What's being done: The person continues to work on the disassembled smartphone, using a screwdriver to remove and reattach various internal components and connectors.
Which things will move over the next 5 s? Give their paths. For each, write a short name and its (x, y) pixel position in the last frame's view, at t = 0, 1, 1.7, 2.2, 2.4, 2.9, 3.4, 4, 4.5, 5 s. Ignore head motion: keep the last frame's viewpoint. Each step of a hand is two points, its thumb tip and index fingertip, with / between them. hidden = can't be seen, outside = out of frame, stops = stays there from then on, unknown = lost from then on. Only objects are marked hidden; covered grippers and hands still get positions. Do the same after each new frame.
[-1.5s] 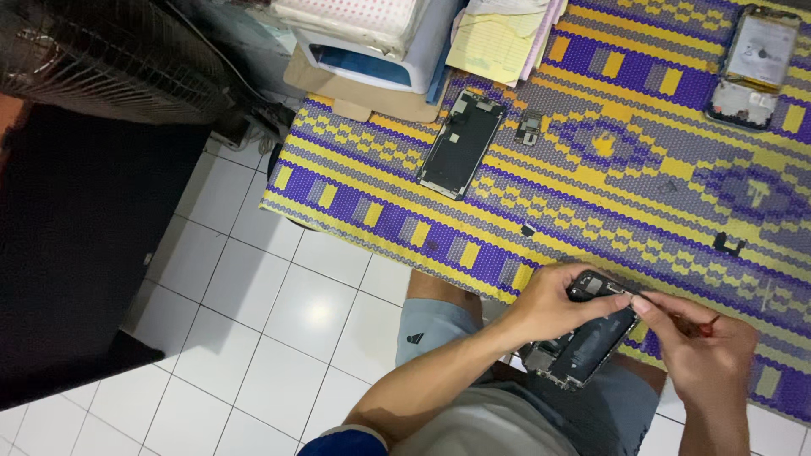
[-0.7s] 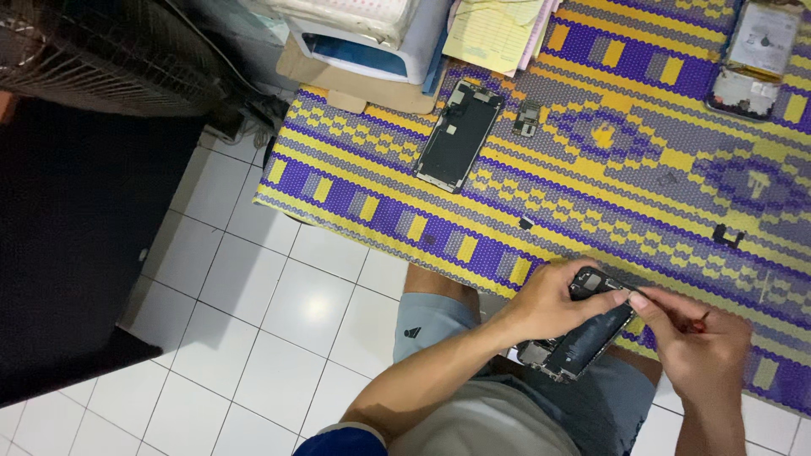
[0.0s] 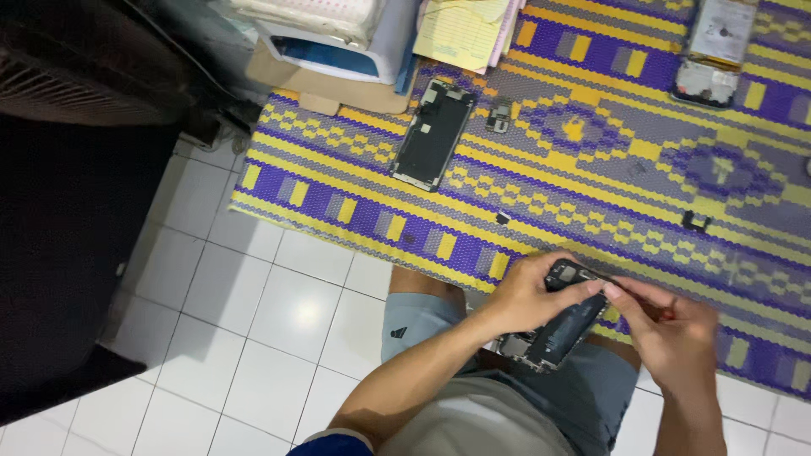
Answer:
opened smartphone body with black battery: (553, 317) (556, 316) (497, 321) (482, 315) (484, 312) (513, 312) (536, 308) stops
red precision screwdriver: (664, 314) (658, 311) (567, 238) (537, 212) (536, 217) (620, 289) (623, 300) (609, 305) (610, 311) (601, 312)
small black and silver phone component: (502, 218) (502, 218) (502, 218) (503, 214) (503, 219) (531, 245) (565, 275) (556, 269) stops
left hand: (597, 290)/(587, 285) (593, 307)/(589, 286) (518, 299)/(510, 282) (505, 295)/(499, 269) (505, 295)/(500, 259) (530, 287)/(522, 233) (552, 300)/(555, 260) (549, 305)/(553, 263) (549, 296)/(555, 258) (548, 283)/(556, 256)
right hand: (614, 296)/(617, 286) (614, 294)/(619, 281) (531, 242)/(535, 229) (505, 237)/(513, 225) (507, 234)/(509, 226) (558, 286)/(561, 274) (571, 289)/(577, 277) (566, 284)/(568, 274) (562, 288)/(570, 278) (557, 281)/(566, 275)

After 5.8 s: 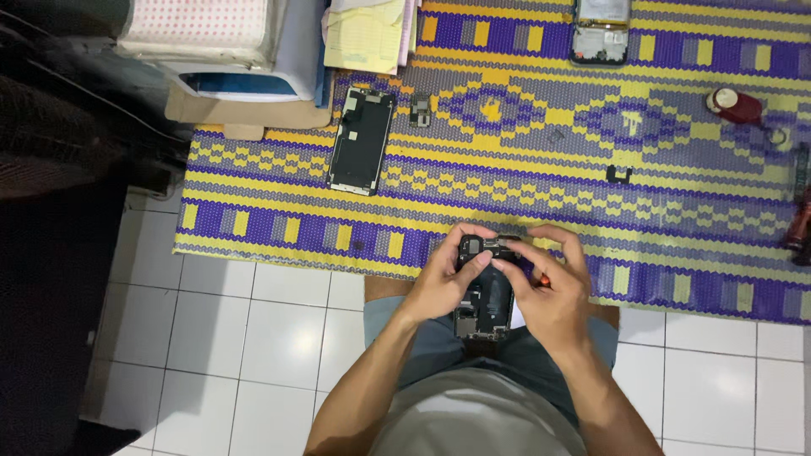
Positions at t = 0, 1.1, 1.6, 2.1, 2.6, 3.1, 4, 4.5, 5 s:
red precision screwdriver: (542, 279) (553, 258) (553, 260) (552, 266) (546, 271) (553, 271) (572, 274) (567, 275) (565, 284)
left hand: (487, 258)/(491, 236) (490, 261)/(493, 240) (489, 266)/(495, 246) (488, 269)/(490, 242) (491, 266)/(494, 226) (495, 270)/(496, 230) (486, 258)/(489, 221) (487, 256)/(491, 219) (499, 264)/(499, 234)
right hand: (505, 261)/(515, 244) (500, 263)/(518, 222) (498, 274)/(508, 246) (495, 271)/(508, 232) (503, 262)/(502, 249) (503, 267)/(506, 261) (521, 281)/(521, 279) (521, 278)/(520, 276) (515, 286)/(514, 284)

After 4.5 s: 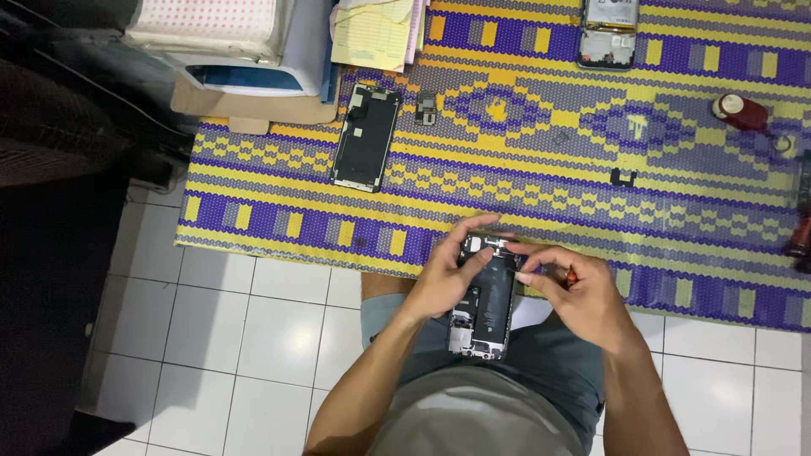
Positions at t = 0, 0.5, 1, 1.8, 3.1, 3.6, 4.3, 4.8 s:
red precision screwdriver: (570, 276) (568, 284) (571, 286) (567, 287) (563, 284) (574, 275) (547, 253) (543, 247)
left hand: (491, 255)/(495, 218) (503, 263)/(503, 234) (502, 260)/(503, 232) (502, 262)/(502, 231) (503, 274)/(500, 226) (505, 277)/(501, 225) stops
right hand: (525, 278)/(523, 276) (518, 285)/(518, 284) (522, 287)/(520, 284) (525, 291)/(523, 287) (520, 285)/(515, 280) (523, 279)/(526, 274) (504, 267)/(506, 256) (504, 261)/(504, 249)

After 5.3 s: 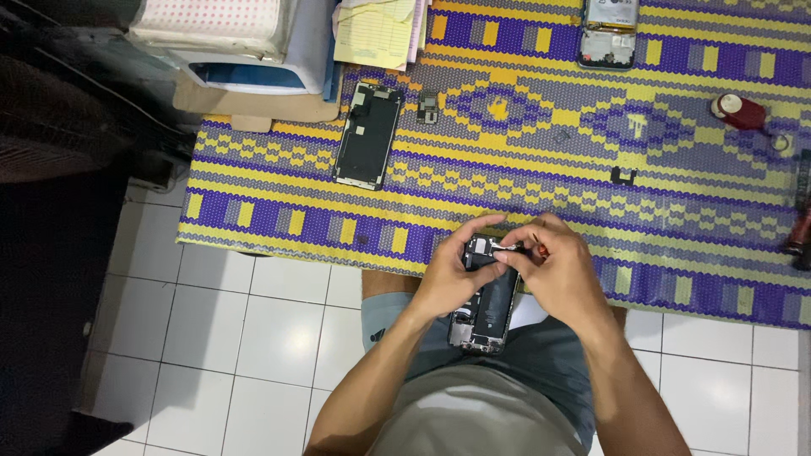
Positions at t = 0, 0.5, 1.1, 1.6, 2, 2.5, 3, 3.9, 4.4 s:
opened smartphone body with black battery: (485, 295) (485, 295) (485, 307) (487, 304) (493, 284) (518, 282) stops
red precision screwdriver: (540, 250) (534, 251) hidden hidden hidden hidden hidden (747, 180) (747, 180)
red precision screwdriver with silver band: (798, 231) (798, 231) (798, 231) (798, 231) (798, 231) (798, 231) (810, 219) outside outside
small black and silver phone component: (495, 250) (494, 251) (444, 238) (408, 229) stops
left hand: (507, 274)/(502, 219) (506, 275)/(504, 221) (501, 277)/(498, 241) (494, 275)/(496, 251) (508, 257)/(483, 204) (532, 269)/(519, 215) (533, 262)/(524, 212) stops
right hand: (506, 263)/(505, 249) (503, 263)/(502, 252) (413, 227)/(408, 223) (432, 217)/(428, 215) (519, 331)/(515, 325) (564, 322)/(559, 303) (805, 190)/(790, 207) outside outside

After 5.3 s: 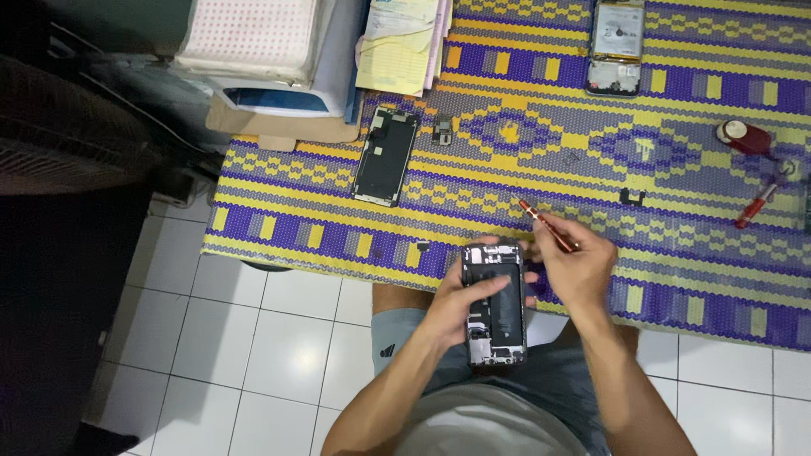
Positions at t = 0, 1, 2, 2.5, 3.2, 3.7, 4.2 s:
red precision screwdriver with silver band: (547, 228) (559, 236) (570, 274) (569, 272) (570, 272) (578, 270) (593, 275)
left hand: (520, 295)/(510, 242) (514, 282)/(504, 239) (525, 300)/(518, 236) (525, 298)/(521, 238) (526, 302)/(522, 239) (524, 301)/(514, 229) (522, 289)/(524, 260)
right hand: (539, 230)/(545, 219) (552, 242)/(558, 232) (572, 277)/(569, 275) (570, 277)/(569, 273) (570, 276)/(566, 272) (579, 278)/(578, 271) (595, 283)/(596, 271)

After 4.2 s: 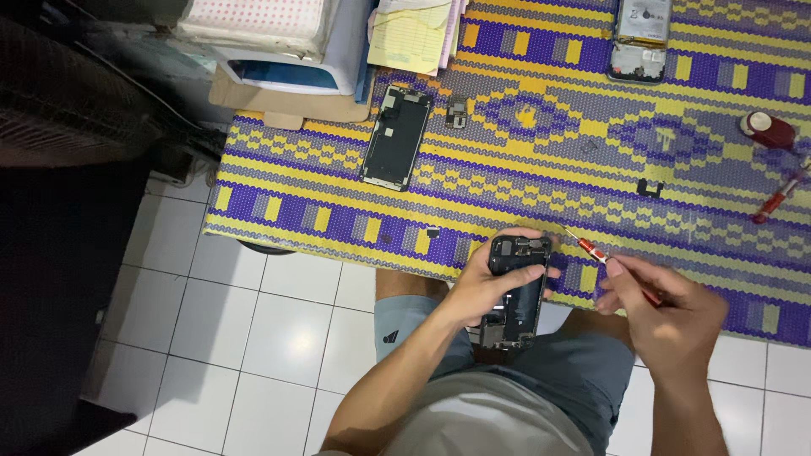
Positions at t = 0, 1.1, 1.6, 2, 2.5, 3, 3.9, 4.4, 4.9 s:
opened smartphone body with black battery: (513, 293) (520, 296) (520, 296) (522, 295) (522, 297) (522, 297) (526, 291) stops
red precision screwdriver with silver band: (613, 265) (581, 289) (582, 288) (579, 284) (568, 281) (553, 273) (549, 265) hidden hidden
left hand: (539, 278)/(541, 248) (540, 269)/(543, 248) (541, 269)/(544, 248) (536, 264)/(544, 249) (532, 265)/(544, 248) (534, 264)/(544, 250) (535, 262)/(548, 233) (544, 261)/(555, 248) (542, 260)/(552, 235)
right hand: (616, 273)/(616, 262) (572, 295)/(574, 283) (571, 295)/(573, 281) (570, 290)/(571, 280) (567, 288)/(555, 283) (555, 281)/(573, 294) (576, 292)/(574, 304) (583, 292)/(553, 254) (570, 283)/(561, 275)

